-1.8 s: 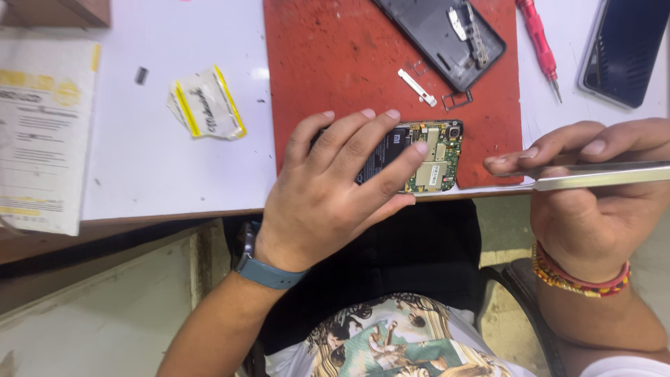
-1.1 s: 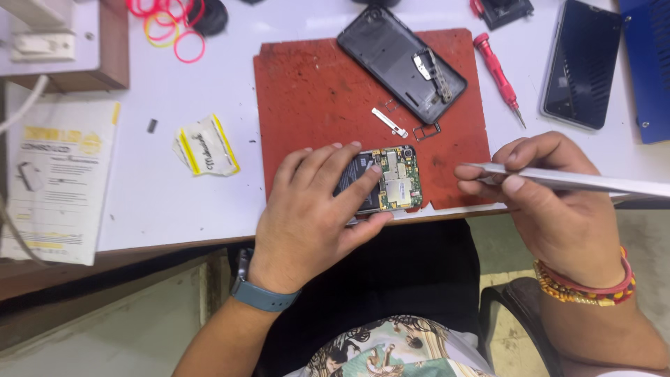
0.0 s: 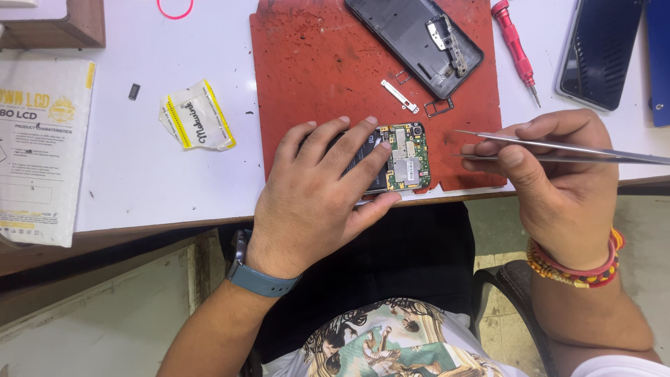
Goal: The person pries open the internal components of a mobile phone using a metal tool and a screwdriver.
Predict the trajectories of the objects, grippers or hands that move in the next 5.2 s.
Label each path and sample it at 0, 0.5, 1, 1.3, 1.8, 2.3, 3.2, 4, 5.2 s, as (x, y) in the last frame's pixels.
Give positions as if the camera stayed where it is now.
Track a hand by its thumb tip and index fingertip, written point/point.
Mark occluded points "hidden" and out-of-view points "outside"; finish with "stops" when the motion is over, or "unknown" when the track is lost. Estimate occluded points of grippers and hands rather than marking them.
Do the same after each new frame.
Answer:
opened phone with exposed circuit board and battery: (361, 162) (361, 162) (356, 161) (359, 161) (358, 162) (358, 162) (369, 180) (364, 174) (372, 176)
long metal tweezers: (571, 153) (566, 155) (540, 168) (536, 192) (529, 188) (514, 199) (510, 217) (433, 265) (411, 253)
left hand: (395, 200)/(380, 150) (397, 200)/(379, 150) (389, 199)/(397, 166) (384, 207)/(391, 166) (387, 204)/(387, 166) (387, 204)/(387, 166) (399, 212)/(378, 171) (372, 218)/(370, 166) (376, 221)/(375, 166)
right hand: (513, 151)/(528, 138) (513, 153)/(515, 146) (489, 178)/(509, 156) (464, 191)/(489, 173) (460, 191)/(484, 174) (443, 199)/(469, 177) (437, 204)/(464, 186) (405, 225)/(397, 219) (402, 227)/(390, 224)

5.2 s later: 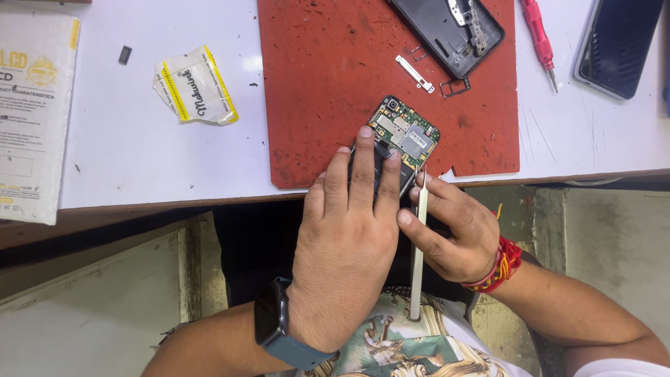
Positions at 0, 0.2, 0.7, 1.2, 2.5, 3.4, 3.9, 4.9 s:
long metal tweezers: (419, 246) (411, 237) (525, 217) (526, 220) (570, 201) (555, 206) (545, 207) (466, 263)
left hand: (386, 212)/(389, 153) (384, 212)/(390, 152) (382, 206)/(391, 154) (383, 207)/(387, 156) (366, 225)/(386, 152) (395, 193)/(410, 151) (393, 195)/(408, 161) (392, 195)/(400, 158)
right hand: (410, 218)/(399, 215) (412, 217)/(399, 214) (458, 195)/(475, 173) (448, 191)/(472, 177) (512, 184)/(550, 169) (477, 191)/(511, 172) (468, 194)/(500, 175) (429, 214)/(436, 212)

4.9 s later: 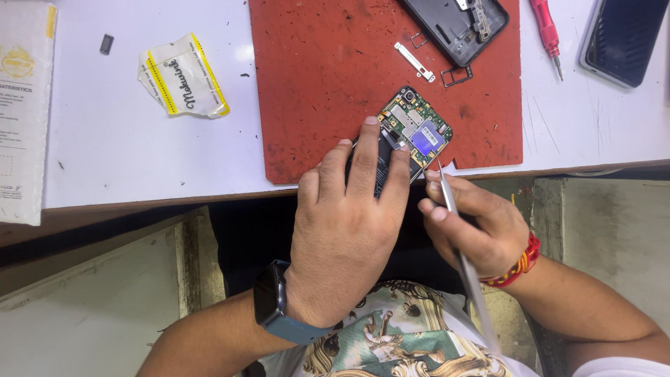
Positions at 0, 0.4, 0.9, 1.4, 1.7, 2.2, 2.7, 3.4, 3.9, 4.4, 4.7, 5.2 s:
opened phone with exposed circuit board and battery: (389, 156) (390, 154) (394, 153) (389, 155) (389, 155) (375, 155) (345, 160) (360, 161) stops
long metal tweezers: (465, 257) (549, 221) (557, 197) (557, 202) (563, 192) (563, 179) (547, 192) (556, 209) (556, 230) (555, 240) (551, 261) (514, 301)
left hand: (388, 188)/(396, 149) (406, 202)/(404, 149) (399, 193)/(425, 149) (403, 206)/(419, 187) (404, 204)/(420, 189) (370, 204)/(380, 177) (351, 220)/(357, 127) (398, 229)/(388, 118) (402, 236)/(390, 113) (399, 238)/(389, 116) (397, 240)/(384, 113) (401, 243)/(383, 107)
right hand: (427, 206)/(434, 204) (470, 191)/(503, 175) (491, 183)/(524, 164) (488, 187)/(519, 168) (493, 183)/(525, 161) (515, 183)/(525, 157) (471, 189)/(490, 171) (489, 217)/(531, 186) (474, 228)/(535, 202) (464, 233)/(502, 214) (454, 243)/(497, 232) (482, 275)/(467, 242)

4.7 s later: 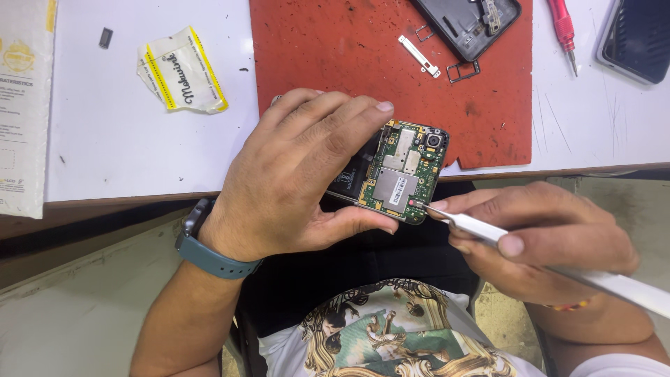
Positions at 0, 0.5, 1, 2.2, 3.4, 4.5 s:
long metal tweezers: (555, 264) (515, 305) (505, 309) (583, 188) (583, 189) (543, 146)
left hand: (395, 239)/(381, 107) (398, 242)/(379, 101) (397, 237)/(378, 99) (397, 244)/(380, 105) (397, 250)/(380, 109) (401, 208)/(360, 135)
right hand: (454, 243)/(498, 233) (483, 277)/(467, 242) (428, 249)/(475, 282) (500, 184)/(563, 156) (490, 196)/(533, 162) (449, 131)/(494, 112)

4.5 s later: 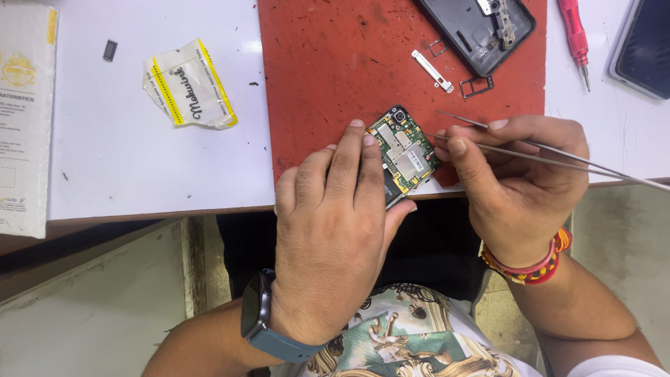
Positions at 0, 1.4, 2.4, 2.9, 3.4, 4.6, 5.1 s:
opened phone with exposed circuit board and battery: (371, 176) (374, 175) (340, 173) (354, 166) (361, 179) (366, 194) (364, 191)
long metal tweezers: (555, 156) (555, 159) (586, 134) (593, 130) (597, 187) (597, 230) (589, 251)
left hand: (409, 215)/(370, 140) (417, 212)/(372, 142) (368, 220)/(366, 91) (386, 216)/(400, 123) (394, 219)/(410, 154) (403, 228)/(403, 185) (403, 212)/(405, 187)
right hand: (460, 138)/(506, 120) (460, 127)/(499, 126) (501, 136)/(552, 91) (528, 134)/(549, 126) (556, 174)/(584, 161) (562, 214)/(600, 195) (551, 224)/(595, 215)

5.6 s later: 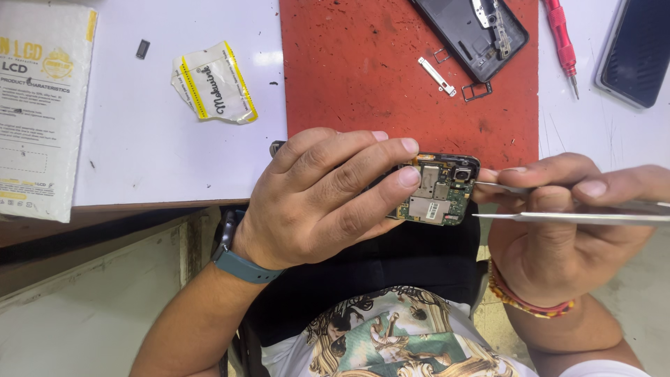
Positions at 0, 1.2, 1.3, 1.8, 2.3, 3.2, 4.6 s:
long metal tweezers: (586, 210) (588, 205) (593, 187) (586, 151) (572, 156) (576, 154) (580, 144)
left hand: (406, 212)/(413, 173) (400, 205)/(402, 155) (400, 206)/(405, 151) (409, 192)/(433, 151) (408, 185)/(428, 152) (393, 178)/(422, 163) (402, 197)/(423, 189)
right hand: (556, 196)/(586, 180) (556, 196)/(581, 196) (566, 185)/(585, 183) (573, 134)/(602, 115) (527, 140)/(568, 137) (536, 141)/(571, 139) (546, 130)/(578, 131)

